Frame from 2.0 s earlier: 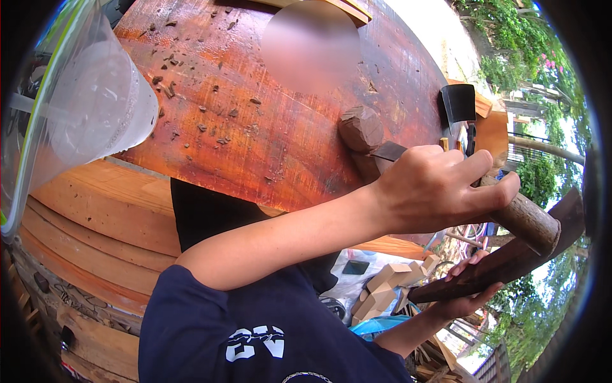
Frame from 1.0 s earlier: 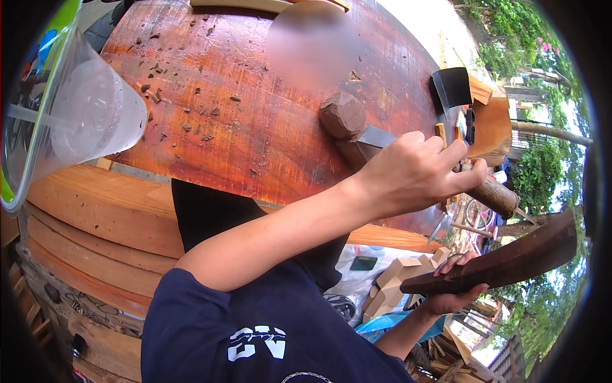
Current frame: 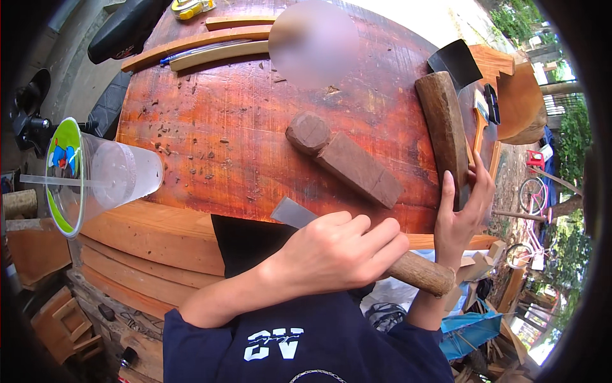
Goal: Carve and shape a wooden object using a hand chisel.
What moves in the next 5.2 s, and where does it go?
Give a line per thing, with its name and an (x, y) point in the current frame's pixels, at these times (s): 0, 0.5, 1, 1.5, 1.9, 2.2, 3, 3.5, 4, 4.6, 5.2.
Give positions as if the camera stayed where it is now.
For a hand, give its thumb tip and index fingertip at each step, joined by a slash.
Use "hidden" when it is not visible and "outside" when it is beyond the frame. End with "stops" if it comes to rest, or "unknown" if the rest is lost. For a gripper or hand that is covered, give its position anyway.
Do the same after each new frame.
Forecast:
wooden-handled flat chisel: (368, 252) (394, 253) (421, 250) (438, 227) (451, 191) (459, 225) (457, 256) (467, 197) (468, 192) (468, 179) (469, 170)
tapered wooden mallet: (446, 129) (446, 139) (446, 139) (446, 139) (446, 139) (446, 139) (446, 139) (447, 133) (487, 137) (509, 248) (519, 261)
wood block with rounded carved end: (349, 163) (369, 145) (377, 157) (371, 167) (366, 168) (378, 150) (336, 136) stops
left hand: (384, 255)/(385, 242) (405, 254)/(411, 245) (442, 249)/(441, 247) (457, 228)/(457, 222) (465, 194)/(479, 173) (476, 228)/(491, 207) (472, 265)/(490, 254) (475, 197)/(500, 182) (481, 190)/(499, 166) (478, 178)/(489, 156) (471, 173)/(479, 146)
right hand: (454, 174)/(478, 154) (392, 177)/(407, 143) (407, 184)/(424, 156) (405, 199)/(414, 172) (404, 211)/(435, 176) (434, 175)/(440, 143) (372, 183)/(405, 134) (445, 204)/(471, 184) (472, 204)/(488, 191) (495, 286)/(496, 254) (506, 287)/(501, 258)

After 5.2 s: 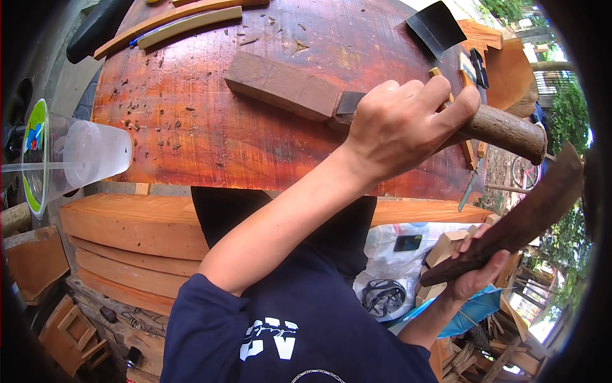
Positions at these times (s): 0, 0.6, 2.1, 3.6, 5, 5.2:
wooden-handled flat chisel: (459, 122) (453, 116) (434, 103) (399, 166) (422, 148) (410, 154)
tapered wooden mallet: (521, 225) (528, 250) (460, 144) (418, 99) stops
wood block with rounded carved end: (295, 91) (295, 91) (295, 91) (297, 105) stops
left hand: (461, 126)/(466, 94) (460, 124)/(463, 93) (438, 118)/(440, 87) (278, 52)/(275, 22) (282, 54)/(284, 25) (280, 55)/(284, 21)
right hand: (510, 254)/(501, 223) (534, 268)/(518, 230) (456, 185)/(485, 164) (415, 202)/(423, 152) (457, 191)/(445, 131) (434, 192)/(430, 140)

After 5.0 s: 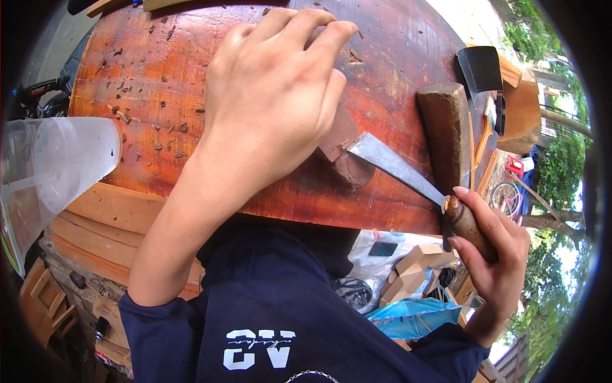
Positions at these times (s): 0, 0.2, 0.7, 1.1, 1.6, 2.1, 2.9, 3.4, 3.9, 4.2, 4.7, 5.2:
wooden-handled flat chisel: (440, 199) (424, 197) (435, 203) (461, 200) (446, 208) (455, 216) (447, 223) (432, 230) (446, 220) (446, 225) (446, 236) (441, 240)
wood block with rounded carved end: (337, 129) (333, 130) (336, 129) (342, 120) (343, 127) (341, 131) (340, 131) (343, 132) (339, 139) (343, 150) (345, 158) (346, 160)
left hand: (333, 65)/(344, 28) (331, 67)/(346, 23) (378, 37)/(321, 50) (395, 42)/(318, 58) (402, 66)/(317, 59) (389, 68)/(316, 61) (391, 65)/(319, 64) (391, 66)/(326, 63) (372, 77)/(323, 63) (377, 95)/(339, 74) (375, 103)/(342, 81) (377, 105)/(335, 85)
right hand: (459, 247)/(467, 192) (436, 238)/(447, 189) (442, 253)/(463, 206) (481, 264)/(495, 206) (451, 254)/(471, 204) (468, 267)/(485, 211) (455, 270)/(476, 218) (437, 277)/(457, 230) (457, 268)/(477, 210) (457, 275)/(474, 217) (458, 285)/(474, 228) (447, 287)/(465, 234)

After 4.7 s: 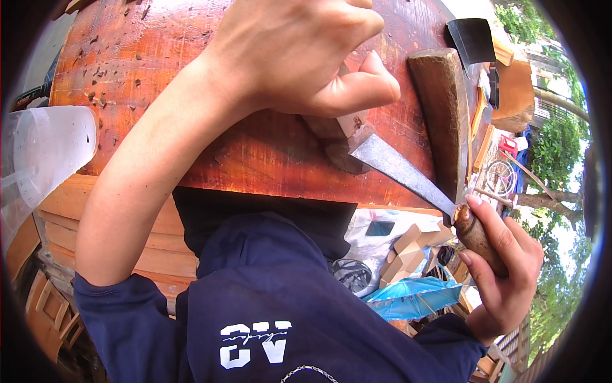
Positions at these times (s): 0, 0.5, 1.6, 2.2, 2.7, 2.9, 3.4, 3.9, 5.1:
wooden-handled flat chisel: (449, 208) (444, 213) (445, 189) (439, 202) (425, 220) (440, 209) (438, 203) (438, 195) (417, 193)
left hand: (365, 65)/(329, 43) (367, 68)/(322, 48) (380, 68)/(323, 51) (362, 62)/(312, 47) (370, 50)/(315, 50) (373, 52)/(313, 46) (360, 50)/(308, 38) (366, 56)/(315, 43) (376, 60)/(320, 41)
right hand: (464, 261)/(480, 198) (452, 264)/(470, 205) (461, 230)/(473, 175) (449, 242)/(468, 187) (424, 266)/(455, 218) (444, 257)/(467, 202) (453, 253)/(467, 197) (449, 238)/(465, 183) (430, 230)/(440, 188)

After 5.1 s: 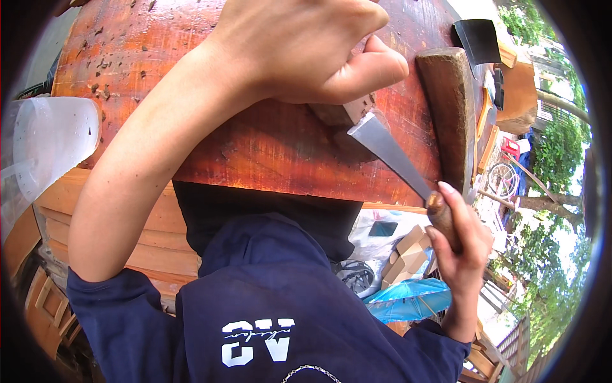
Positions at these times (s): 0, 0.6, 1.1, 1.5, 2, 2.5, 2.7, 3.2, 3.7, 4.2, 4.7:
wooden-handled flat chisel: (425, 192) (427, 204) (442, 202) (431, 194) (469, 175) (456, 179) (431, 190) (449, 184) (430, 183) (424, 188) (446, 183)
wood block with rounded carved end: (342, 112) (343, 106) (344, 106) (345, 102) (342, 101) (342, 100) (346, 98) (343, 98) (343, 92) (343, 93) (346, 100)
left hand: (387, 55)/(330, 35) (374, 41)/(314, 34) (392, 47)/(323, 35) (393, 39)/(328, 35) (376, 40)/(327, 25) (372, 41)/(324, 29) (376, 41)/(332, 27) (374, 34)/(332, 23) (382, 36)/(338, 25) (391, 38)/(343, 29) (368, 48)/(348, 28)
right hand: (437, 231)/(448, 188) (433, 242)/(457, 203) (460, 258)/(475, 207) (434, 234)/(459, 191) (458, 216)/(486, 176) (469, 232)/(487, 173) (432, 234)/(454, 189) (470, 242)/(482, 185) (434, 227)/(454, 178) (428, 233)/(442, 186) (461, 222)/(468, 174)

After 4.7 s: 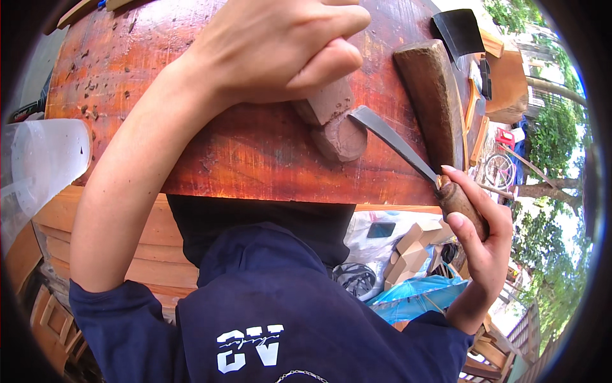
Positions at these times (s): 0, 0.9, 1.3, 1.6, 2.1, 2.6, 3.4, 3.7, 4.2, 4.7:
wooden-handled flat chisel: (435, 179) (426, 196) (432, 196) (424, 193) (420, 219) (410, 238) (415, 254) (393, 229) (419, 237) (421, 246)
wood block with rounded carved end: (325, 103) (307, 125) (310, 130) (312, 135) (282, 150) (289, 165) (300, 167) (289, 166) (291, 168) (295, 171)
left hand: (343, 50)/(322, 32) (313, 64)/(305, 58) (310, 77)/(299, 68) (318, 78)/(307, 69) (282, 152)/(277, 101) (291, 101)/(271, 104) (306, 103)/(289, 96) (298, 102)/(282, 98) (297, 103)/(281, 98) (299, 108)/(284, 103)
right hand: (454, 218)/(457, 169) (436, 240)/(456, 187) (459, 249)/(463, 189) (446, 241)/(448, 184) (437, 263)/(454, 200) (430, 290)/(445, 232) (431, 293)/(439, 247) (406, 270)/(416, 224) (439, 283)/(451, 227) (435, 296)/(450, 234)

